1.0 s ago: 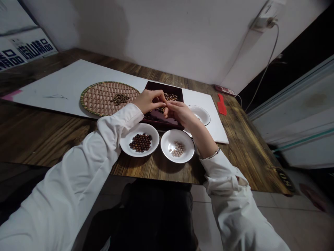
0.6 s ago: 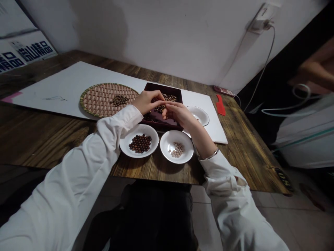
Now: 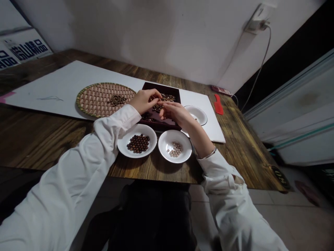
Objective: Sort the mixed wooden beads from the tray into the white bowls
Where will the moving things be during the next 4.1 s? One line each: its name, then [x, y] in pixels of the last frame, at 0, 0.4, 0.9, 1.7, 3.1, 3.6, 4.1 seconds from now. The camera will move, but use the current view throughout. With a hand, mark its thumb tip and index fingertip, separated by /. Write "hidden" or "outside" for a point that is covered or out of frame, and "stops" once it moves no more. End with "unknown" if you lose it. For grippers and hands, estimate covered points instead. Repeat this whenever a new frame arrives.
left hand: [158, 100]/[162, 99] [156, 99]/[160, 99] [150, 93]/[156, 95] [145, 94]/[141, 90] [141, 97]/[139, 94] [142, 97]/[139, 93] [151, 105]/[153, 98]

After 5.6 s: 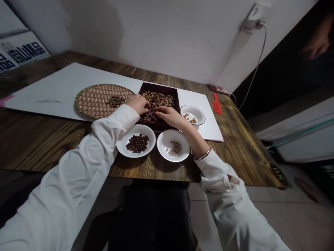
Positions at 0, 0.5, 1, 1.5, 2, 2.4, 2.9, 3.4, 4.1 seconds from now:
right hand: [155, 113]/[150, 113] [152, 117]/[146, 118] [152, 119]/[145, 120] [153, 119]/[147, 122] [152, 119]/[152, 125] [153, 119]/[152, 125] [152, 115]/[148, 118] [154, 113]/[148, 115] [156, 115]/[148, 114]

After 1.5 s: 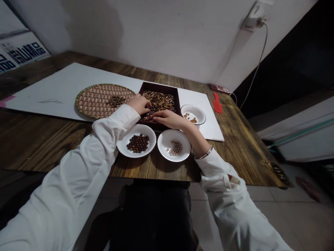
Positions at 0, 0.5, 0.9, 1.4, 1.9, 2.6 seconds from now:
right hand: [153, 119]/[148, 122] [153, 118]/[152, 125] [153, 118]/[152, 124] [153, 115]/[149, 118] [154, 113]/[149, 114] [157, 115]/[148, 113]

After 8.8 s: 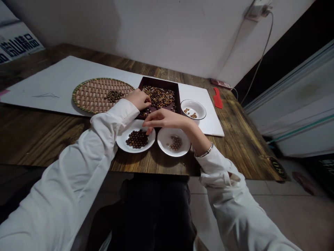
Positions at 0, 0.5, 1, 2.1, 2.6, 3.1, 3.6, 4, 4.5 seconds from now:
right hand: [143, 126]/[145, 131] [144, 121]/[144, 125] [145, 118]/[144, 118] [152, 115]/[149, 119] [151, 115]/[152, 120] [153, 117]/[153, 119] [151, 118]/[152, 117] [151, 119]/[151, 113] [152, 113]/[151, 108]

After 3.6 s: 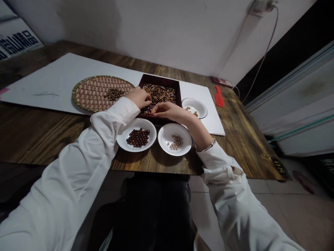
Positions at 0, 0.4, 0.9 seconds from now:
right hand: [152, 116]/[152, 115] [152, 117]/[152, 112] [153, 111]/[152, 107]

